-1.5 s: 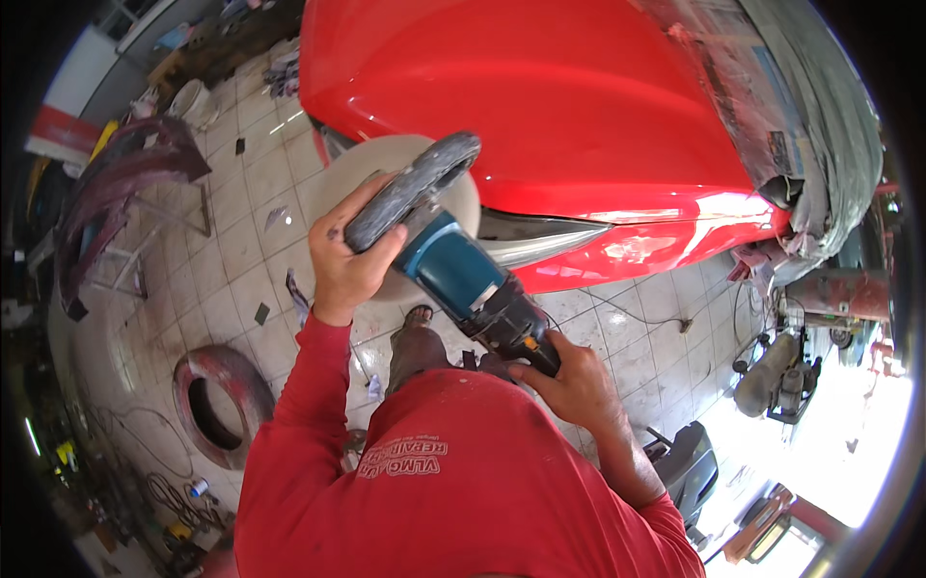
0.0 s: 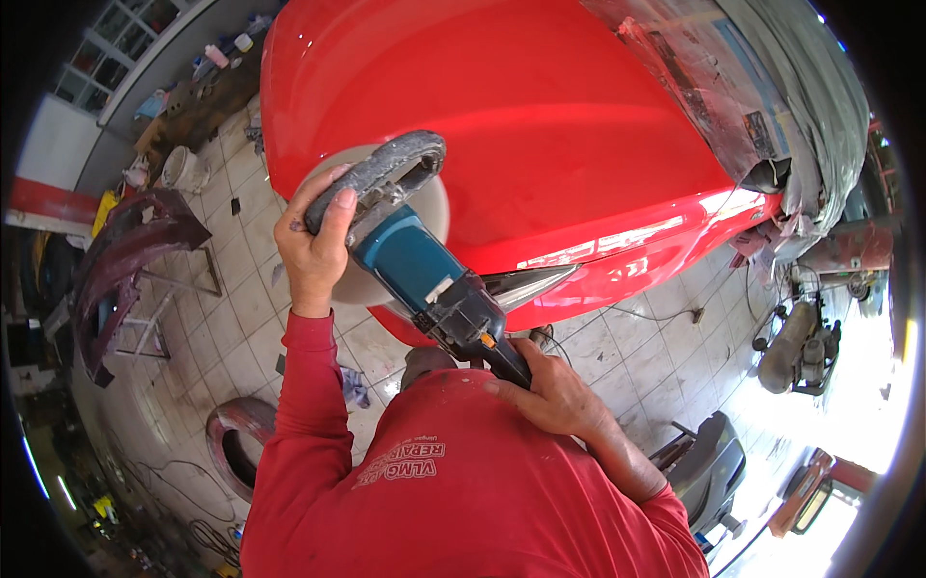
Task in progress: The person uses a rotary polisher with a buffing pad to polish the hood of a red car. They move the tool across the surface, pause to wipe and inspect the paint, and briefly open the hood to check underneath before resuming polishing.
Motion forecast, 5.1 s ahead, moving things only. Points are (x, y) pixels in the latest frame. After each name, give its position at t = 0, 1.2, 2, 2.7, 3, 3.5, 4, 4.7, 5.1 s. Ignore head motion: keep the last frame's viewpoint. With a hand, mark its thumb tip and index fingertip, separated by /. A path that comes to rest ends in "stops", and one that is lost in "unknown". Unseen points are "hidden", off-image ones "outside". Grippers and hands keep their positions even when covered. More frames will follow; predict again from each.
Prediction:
teal rotary polisher with buffing pad: (405, 251) (458, 207) (521, 251) (346, 267) (505, 255) (727, 226) (507, 239) (685, 209) (672, 202)
left hand: (347, 190)/(342, 170) (439, 135)/(423, 125) (532, 228)/(508, 189) (303, 234)/(289, 218) (477, 229)/(475, 154) (745, 186)/(774, 180) (469, 201)/(486, 138) (705, 165)/(721, 128) (691, 155)/(698, 113)
right hand: (491, 381)/(510, 354) (566, 363)/(571, 319) (624, 338)/(606, 374) (432, 365)/(456, 343) (555, 395)/(567, 375) (680, 334)/(676, 348) (534, 371)/(547, 359) (694, 365)/(706, 335) (722, 354)/(728, 332)

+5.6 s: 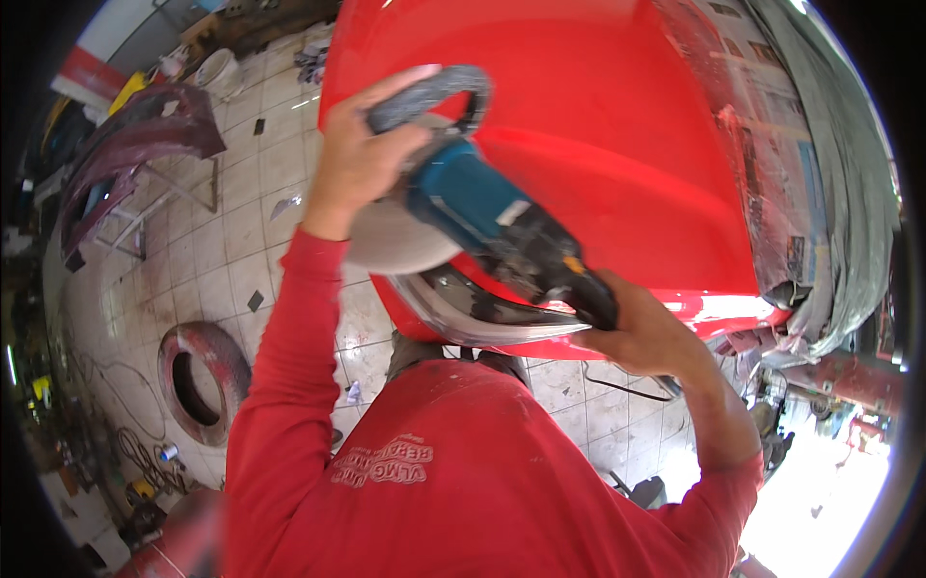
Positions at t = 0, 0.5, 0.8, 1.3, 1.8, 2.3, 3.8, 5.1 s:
teal rotary polisher with buffing pad: (456, 195) (633, 235) (745, 279) (638, 242) (360, 183) (602, 236) (416, 294) (712, 322)
left hand: (417, 135)/(432, 74) (654, 179)/(676, 133) (780, 251)/(794, 231) (672, 203)/(694, 156) (319, 134)/(328, 83) (596, 185)/(617, 122) (348, 263)/(345, 205) (753, 306)/(779, 294)
right hand: (578, 339)/(586, 298) (671, 391)/(679, 361) (735, 418)/(745, 404) (667, 400)/(677, 371) (465, 312)/(488, 275) (651, 394)/(664, 364) (504, 405)/(509, 376) (638, 444)/(642, 425)

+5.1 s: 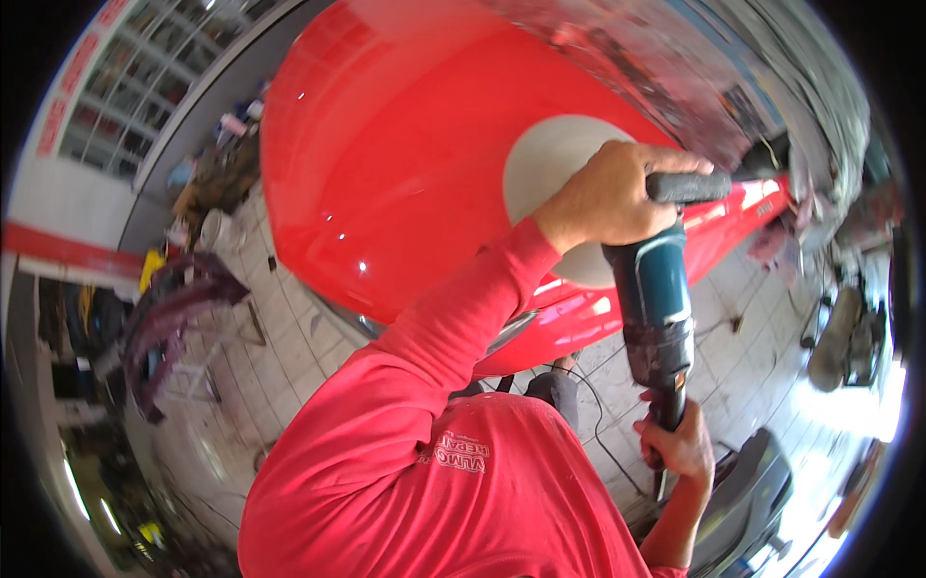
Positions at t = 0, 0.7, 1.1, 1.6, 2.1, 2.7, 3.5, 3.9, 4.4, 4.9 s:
teal rotary polisher with buffing pad: (641, 257) (333, 238) (553, 142) (526, 137) (310, 230) (379, 158) (679, 202) (702, 256) (713, 273) (602, 277)
left hand: (663, 209)/(695, 171) (294, 199)/(290, 183) (530, 74)/(522, 69) (528, 44)/(519, 65) (262, 176)/(275, 182) (327, 83)/(331, 86) (728, 128)/(708, 123) (778, 213)/(756, 201) (784, 224)/(763, 206) (656, 191)/(633, 180)
right hand: (634, 427)/(641, 403) (414, 368)/(420, 324) (559, 315)/(576, 282) (549, 303)/(566, 282) (372, 359)/(378, 321) (416, 302)/(450, 238) (615, 395)/(640, 326) (611, 444)/(627, 394) (632, 449)/(640, 408) (590, 468)/(594, 417)

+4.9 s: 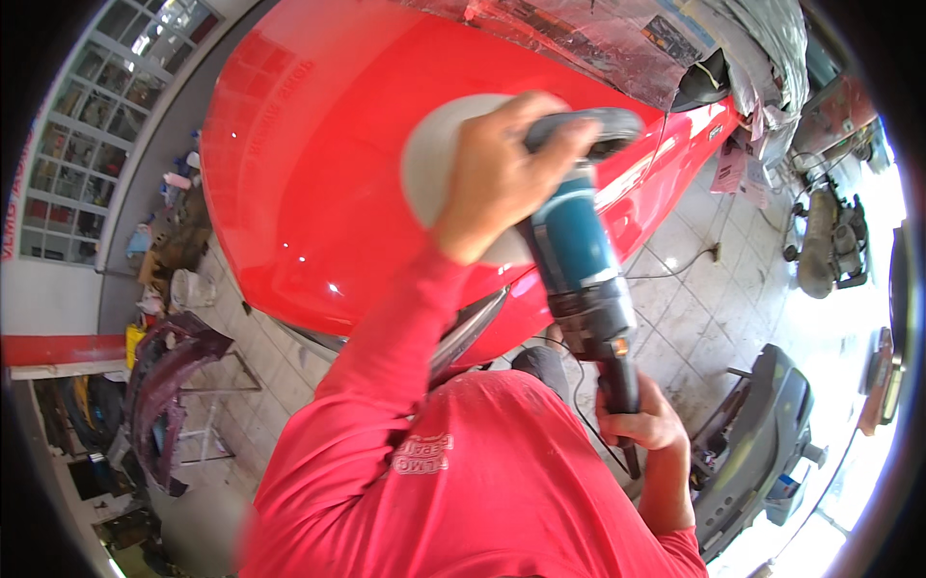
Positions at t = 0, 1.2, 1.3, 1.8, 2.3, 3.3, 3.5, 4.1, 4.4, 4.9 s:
teal rotary polisher with buffing pad: (561, 231) (469, 187) (401, 237) (278, 317) (520, 155) (316, 286) (270, 326) (485, 219) (625, 164) (408, 303)
left hand: (593, 128)/(566, 125) (427, 130)/(405, 99) (348, 184)/(325, 155) (237, 287)/(218, 275) (471, 92)/(456, 57) (262, 258)/(245, 228) (232, 305)/(214, 282) (439, 166)/(428, 113) (614, 96)/(622, 57) (345, 269)/(321, 221)
right hand: (603, 428)/(593, 375) (663, 298)/(653, 251) (590, 312)/(581, 267) (412, 340)/(410, 301) (711, 263)/(700, 215) (478, 328)/(467, 274) (402, 351)/(401, 313) (602, 373)/(615, 336) (667, 345)/(686, 318) (537, 414)/(548, 384)

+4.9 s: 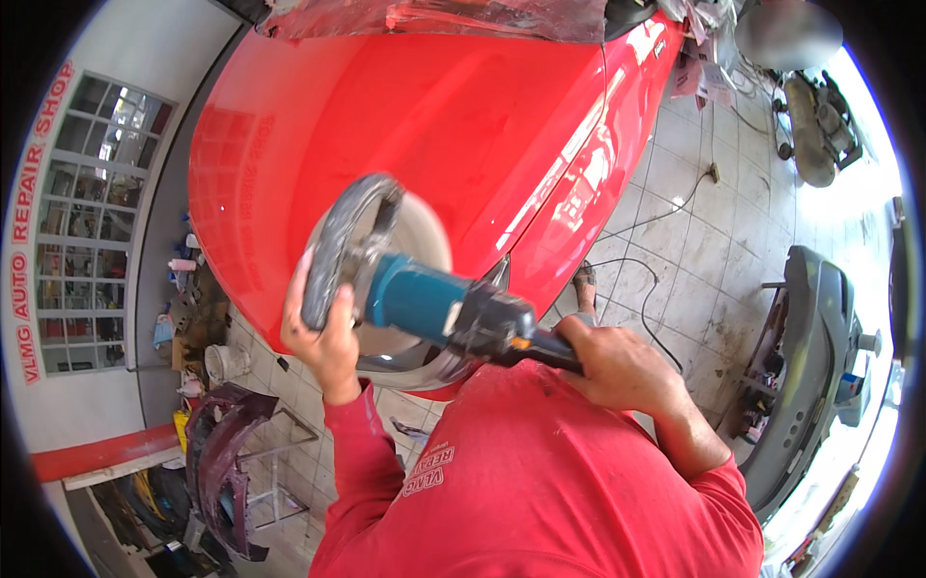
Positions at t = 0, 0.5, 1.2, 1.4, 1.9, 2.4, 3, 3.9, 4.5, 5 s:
teal rotary polisher with buffing pad: (409, 296) (507, 216) (500, 220) (412, 323) (476, 275) (619, 104) (380, 359) (476, 359) (290, 379) (282, 335)
left hand: (344, 283)/(310, 246) (434, 166)/(420, 111) (437, 175)/(426, 122) (327, 327)/(310, 279) (407, 259)/(385, 204) (632, 42)/(625, 17) (322, 372)/(301, 331) (425, 371)/(425, 315) (247, 383)/(233, 359) (242, 319)/(235, 291)
right hand: (569, 373)/(572, 341) (630, 345)/(631, 311) (628, 347)/(626, 308) (561, 389)/(553, 353) (612, 368)/(608, 336) (709, 261)/(704, 242) (502, 422)/(523, 384) (559, 447)/(573, 436) (373, 452)/(382, 430) (351, 437)/(368, 412)

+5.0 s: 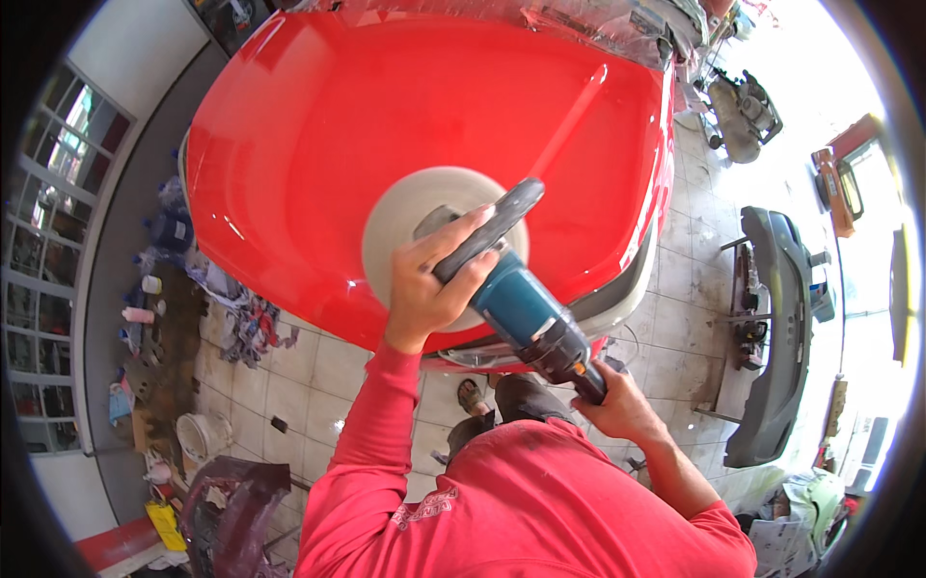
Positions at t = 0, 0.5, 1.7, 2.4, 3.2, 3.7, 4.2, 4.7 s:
teal rotary polisher with buffing pad: (501, 289) (586, 128) (340, 349) (280, 346) (382, 389) (308, 355) (379, 377) (280, 250)
left hand: (487, 253)/(485, 210) (591, 74)/(590, 58) (298, 354)/(309, 309) (253, 361)/(262, 327) (348, 432)/(381, 421) (279, 396)/(296, 373) (356, 401)/(377, 370) (250, 208)/(256, 187)
right hand: (574, 405)/(579, 371) (633, 266)/(634, 254) (369, 434)/(394, 422) (312, 408)/(329, 400) (356, 433)/(368, 427) (327, 411)/(340, 408) (370, 453)/(385, 448) (317, 396)/(339, 341)

